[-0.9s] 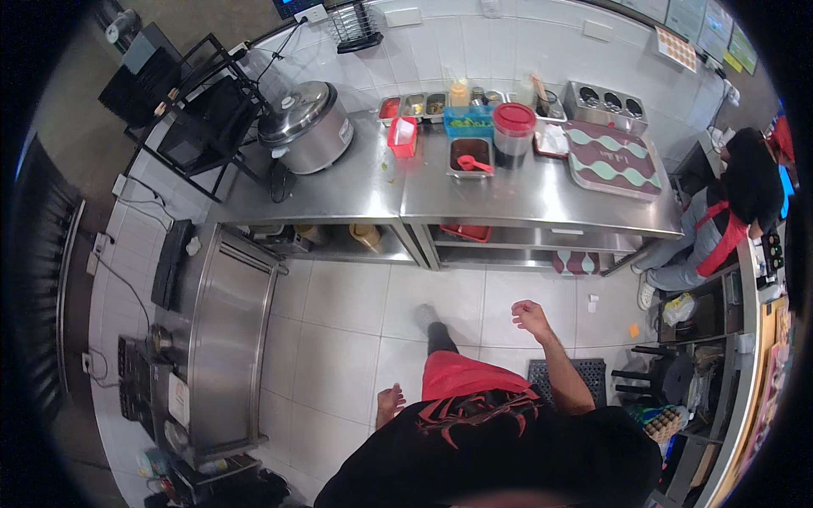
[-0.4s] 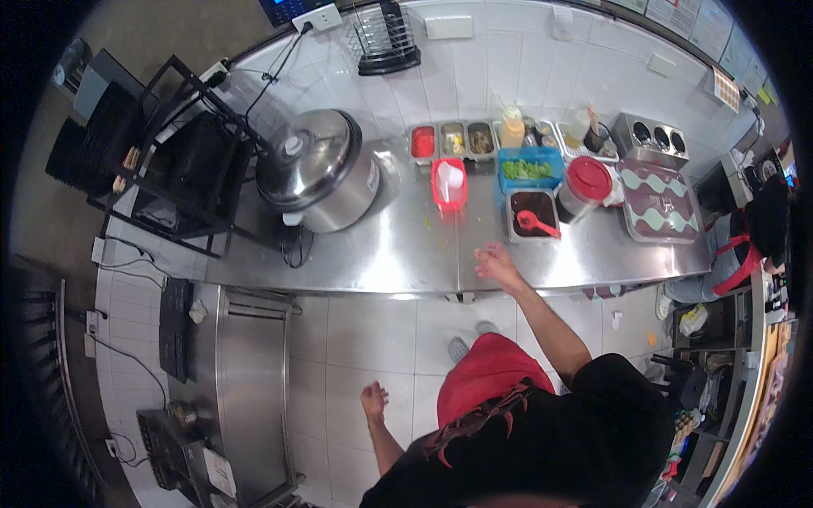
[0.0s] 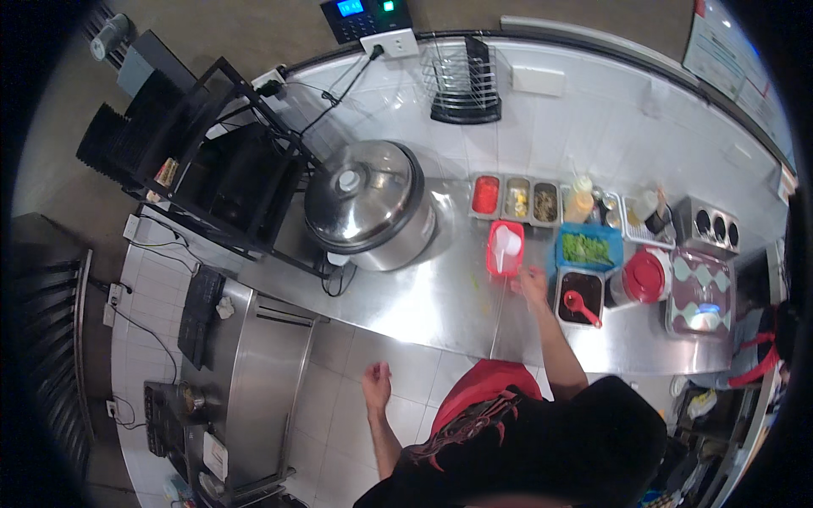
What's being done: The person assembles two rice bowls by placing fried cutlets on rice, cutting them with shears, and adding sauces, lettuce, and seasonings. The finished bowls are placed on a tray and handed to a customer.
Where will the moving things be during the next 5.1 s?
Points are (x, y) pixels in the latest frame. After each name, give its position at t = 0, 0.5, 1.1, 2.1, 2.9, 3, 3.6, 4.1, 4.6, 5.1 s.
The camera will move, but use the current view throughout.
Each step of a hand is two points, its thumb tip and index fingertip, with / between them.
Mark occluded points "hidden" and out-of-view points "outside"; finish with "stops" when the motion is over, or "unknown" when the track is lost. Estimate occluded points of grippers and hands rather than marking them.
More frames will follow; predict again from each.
red plastic tub with white rice paddle: (506, 249) (506, 252) (509, 251) (512, 254) (477, 314) (458, 337) (315, 483) outside outside outside
black power plug with cord: (376, 51) (372, 59) (236, 136) (265, 135) hidden hidden hidden hidden hidden hidden
left hand: (386, 363)/(386, 366) (371, 65)/(364, 70) (243, 128)/(258, 134) (260, 144)/(261, 140) (444, 474)/(452, 477) (453, 479)/(459, 480) outside outside outside outside
right hand: (519, 264)/(526, 266) (520, 268)/(523, 267) (519, 270)/(521, 269) (525, 275)/(527, 272) (504, 326)/(504, 318) (483, 346)/(483, 339) (328, 484)/(326, 481) outside outside outside

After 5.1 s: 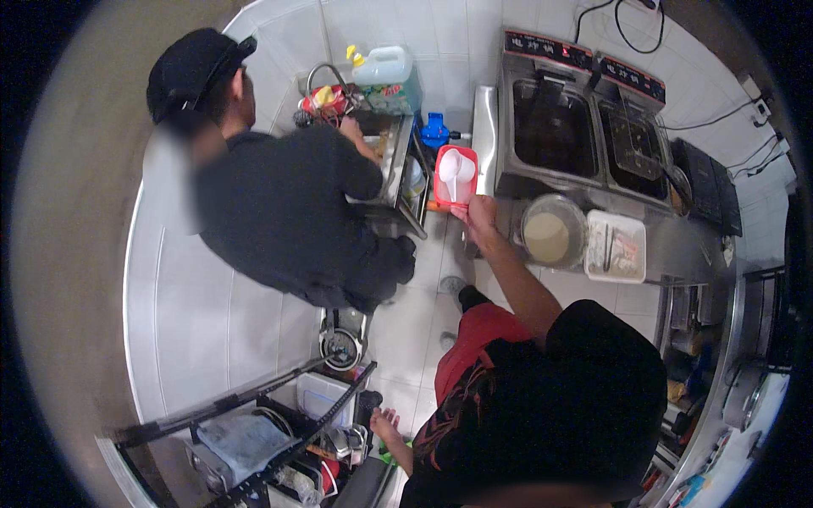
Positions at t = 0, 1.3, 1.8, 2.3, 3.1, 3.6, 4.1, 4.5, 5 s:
red plastic tub with white rice paddle: (455, 177) (497, 206) hidden hidden hidden (505, 222) stops
left hand: (376, 409)/(380, 409) (453, 402)/(460, 406) (525, 399)/(534, 400) (606, 402)/(609, 386) (583, 443)/(584, 440) (559, 434)/(548, 432) (523, 438)/(523, 429) (525, 458)/(523, 460) (535, 404)/(532, 400)
right hand: (467, 197)/(463, 197) (509, 248)/(513, 236) (460, 327)/(461, 334) (454, 399)/(463, 387) outside outside (621, 452)/(617, 451) (657, 385)/(653, 383) (627, 274)/(625, 277)

